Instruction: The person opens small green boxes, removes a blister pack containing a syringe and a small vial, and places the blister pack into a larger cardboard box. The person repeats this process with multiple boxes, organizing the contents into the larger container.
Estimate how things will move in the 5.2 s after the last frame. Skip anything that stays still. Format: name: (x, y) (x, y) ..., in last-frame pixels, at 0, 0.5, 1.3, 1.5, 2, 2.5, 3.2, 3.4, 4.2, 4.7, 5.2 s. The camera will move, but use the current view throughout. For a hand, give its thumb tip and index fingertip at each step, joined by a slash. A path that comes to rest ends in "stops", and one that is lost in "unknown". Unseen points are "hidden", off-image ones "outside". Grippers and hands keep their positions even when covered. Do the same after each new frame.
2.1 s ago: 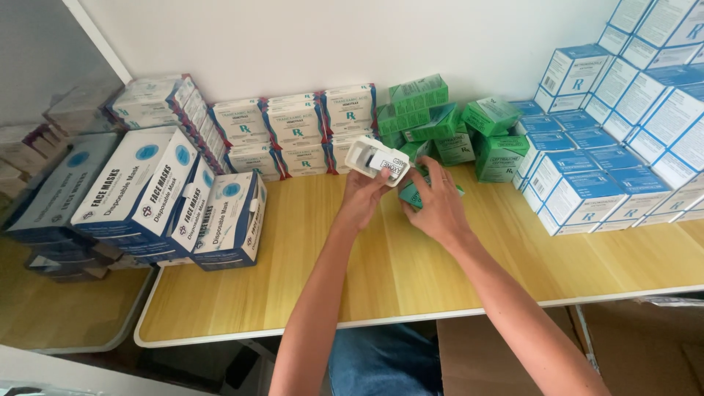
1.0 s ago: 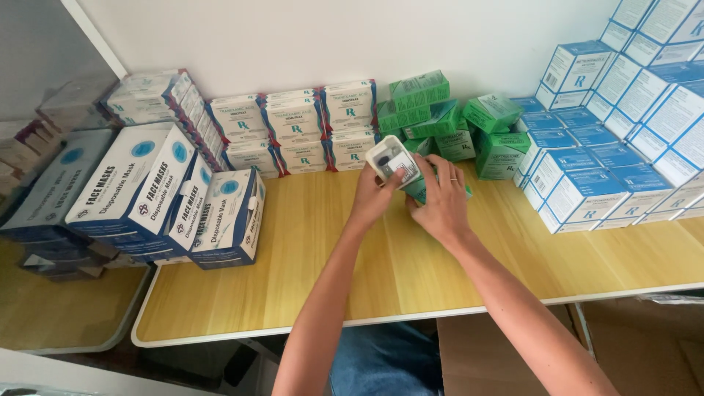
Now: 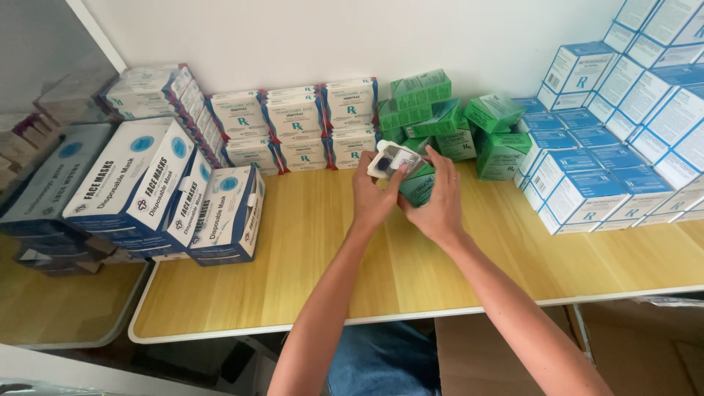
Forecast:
small green medicine box: (417, 185) (418, 185) (417, 187) (422, 186) (426, 185) (430, 180) (411, 185) (413, 185) (417, 179) (541, 210) outside
white blister tray with vial: (394, 162) (394, 162) (395, 161) (400, 162) (411, 163) (419, 163) hidden hidden hidden hidden hidden
left hand: (404, 167)/(390, 159) (404, 168)/(385, 163) (407, 170)/(387, 156) (413, 173)/(391, 141) (403, 165)/(403, 150) (415, 175)/(408, 142) (397, 167)/(392, 155) (397, 169)/(404, 160) (404, 182)/(405, 165) (470, 228)/(521, 201) outside
right hand: (400, 195)/(429, 147) (399, 196)/(432, 149) (403, 198)/(422, 157) (404, 194)/(426, 156) (405, 191)/(434, 160) (412, 181)/(446, 153) (429, 173)/(424, 165) (425, 171)/(428, 165) (428, 177)/(433, 161) (511, 225)/(525, 196) outside

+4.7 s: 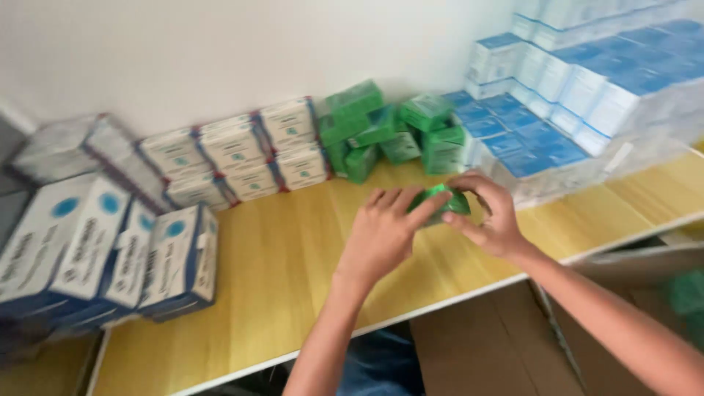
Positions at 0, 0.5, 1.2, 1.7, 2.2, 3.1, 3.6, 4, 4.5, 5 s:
small green medicine box: (439, 205) outside outside outside outside outside outside stops
small green medicine box: (443, 151) (443, 151) (443, 151) (443, 151) (443, 151) (443, 151) (443, 151) (422, 151) (382, 191) (339, 177)
left hand: (410, 225)/(447, 193) (671, 317)/outside outside outside outside (619, 244)/(606, 246) (427, 160)/(430, 129) (419, 167)/(426, 138) (377, 183)/(377, 165) (330, 180)/(335, 160)
right hand: (446, 216)/(454, 186) (698, 323)/outside outside outside outside (660, 255)/(672, 255) (457, 180)/(457, 151) (448, 170)/(436, 143) (393, 183)/(401, 153) (345, 195)/(341, 166)

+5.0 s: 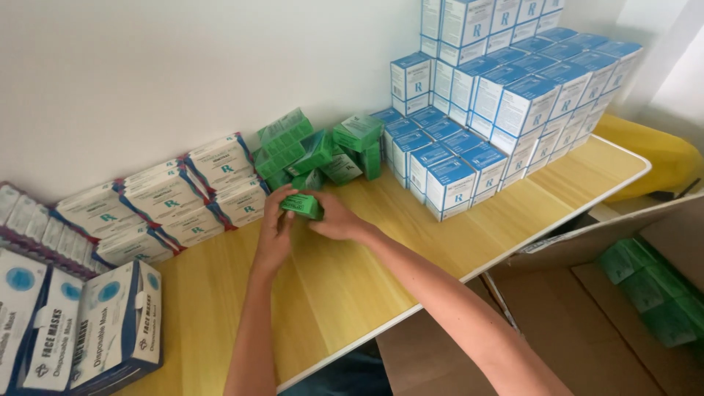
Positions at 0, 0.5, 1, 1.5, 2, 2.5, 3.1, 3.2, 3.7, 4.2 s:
small green medicine box: (301, 207) (302, 214) (310, 212) (312, 211) (312, 208) (311, 212) (315, 203) (317, 200) (310, 205) (309, 217)
left hand: (293, 213)/(294, 193) (289, 212)/(297, 211) (295, 216)/(291, 196) (298, 219)/(287, 198) (303, 212)/(291, 195) (286, 202)/(287, 190) (296, 211)/(297, 205) (298, 211)/(299, 205) (291, 209)/(290, 209) (230, 208)/(234, 213)
right hand: (310, 224)/(302, 195) (311, 236)/(298, 193) (320, 232)/(297, 196) (326, 230)/(301, 198) (313, 225)/(308, 190) (309, 232)/(306, 190) (313, 220)/(312, 183) (314, 219)/(311, 182) (312, 225)/(304, 186) (305, 242)/(311, 202)

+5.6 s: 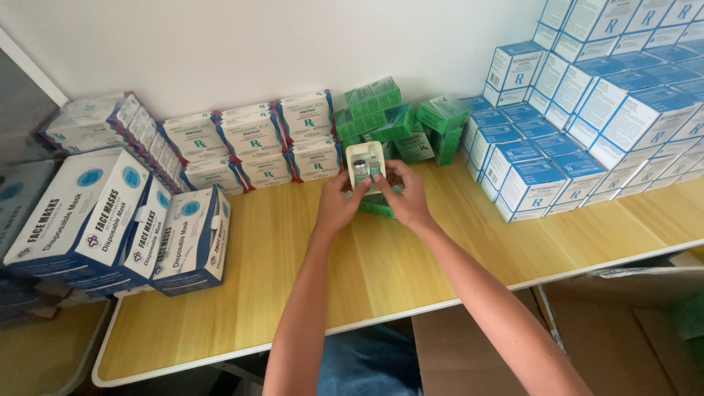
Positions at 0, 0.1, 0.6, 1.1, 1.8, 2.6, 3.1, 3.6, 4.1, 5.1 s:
small green medicine box: (378, 206) (378, 206) (378, 206) (378, 206) (378, 206) (378, 206) (378, 206) (378, 206) (378, 206) (399, 157)
white blister tray with vial: (366, 167) (368, 167) (373, 166) (372, 167) (372, 165) (372, 163) (360, 161) (370, 160) (365, 162) (352, 186)
left hand: (369, 181)/(366, 176) (369, 181)/(366, 177) (371, 185)/(369, 179) (373, 185)/(370, 180) (366, 178)/(365, 176) (362, 176)/(360, 166) (360, 179)/(359, 171) (362, 177)/(357, 158) (375, 182)/(364, 156) (340, 178)/(335, 173)
right hand: (376, 176)/(378, 167) (377, 176)/(378, 167) (382, 174)/(380, 167) (380, 177)/(381, 171) (381, 175)/(381, 166) (371, 186)/(379, 168) (376, 185)/(371, 169) (380, 179)/(382, 164) (375, 187)/(375, 165) (386, 176)/(416, 143)

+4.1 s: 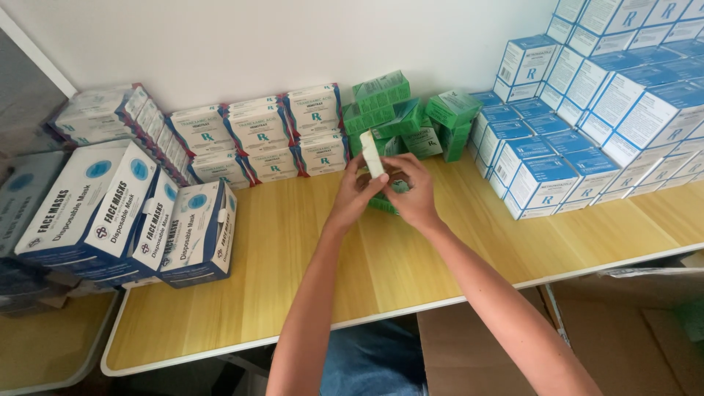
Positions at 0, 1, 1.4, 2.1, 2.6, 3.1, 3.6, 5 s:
small green medicine box: (384, 201) (406, 150) (410, 155) (357, 147) (367, 158) (360, 162) (340, 153) (387, 165)
white blister tray with vial: (372, 155) (357, 180) (378, 196) (374, 203) stops
left hand: (381, 176)/(370, 150) (345, 171)/(341, 166) (371, 189)/(365, 185) (340, 155)/(317, 143) (347, 164)/(334, 143) (337, 158)/(322, 137) (320, 155)/(303, 139) (370, 175)/(362, 147)
right hand: (380, 181)/(381, 159) (392, 170)/(423, 137) (393, 171)/(435, 139) (394, 170)/(394, 153) (400, 167)/(380, 164) (385, 183)/(373, 180) (396, 169)/(392, 170) (381, 189)/(399, 149)

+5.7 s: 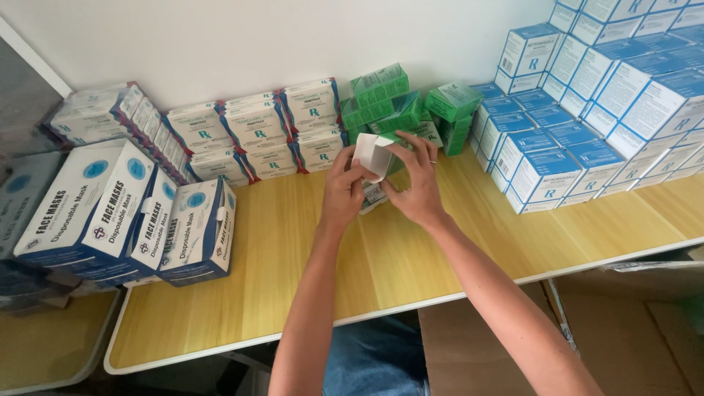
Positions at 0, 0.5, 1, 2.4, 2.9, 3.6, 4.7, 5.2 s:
small green medicine box: (380, 156) (408, 139) (397, 157) (324, 167) (325, 176) (349, 176) (358, 166) (369, 153)
white blister tray with vial: (373, 197) (373, 197) hidden (370, 195) (382, 170) (381, 180) (380, 155) hidden
left hand: (360, 165)/(375, 172) (371, 183)/(398, 162) (395, 187)/(402, 155) (293, 149)/(296, 148) (298, 156)/(297, 157) (324, 156)/(322, 158) (330, 157)/(337, 163) (342, 155)/(343, 154)
right hand: (384, 180)/(390, 145) (398, 159)/(435, 125) (400, 160)/(425, 138) (371, 208)/(368, 178) (382, 183)/(385, 153) (378, 196)/(374, 159) (385, 172)/(381, 144) (397, 155)/(406, 129)

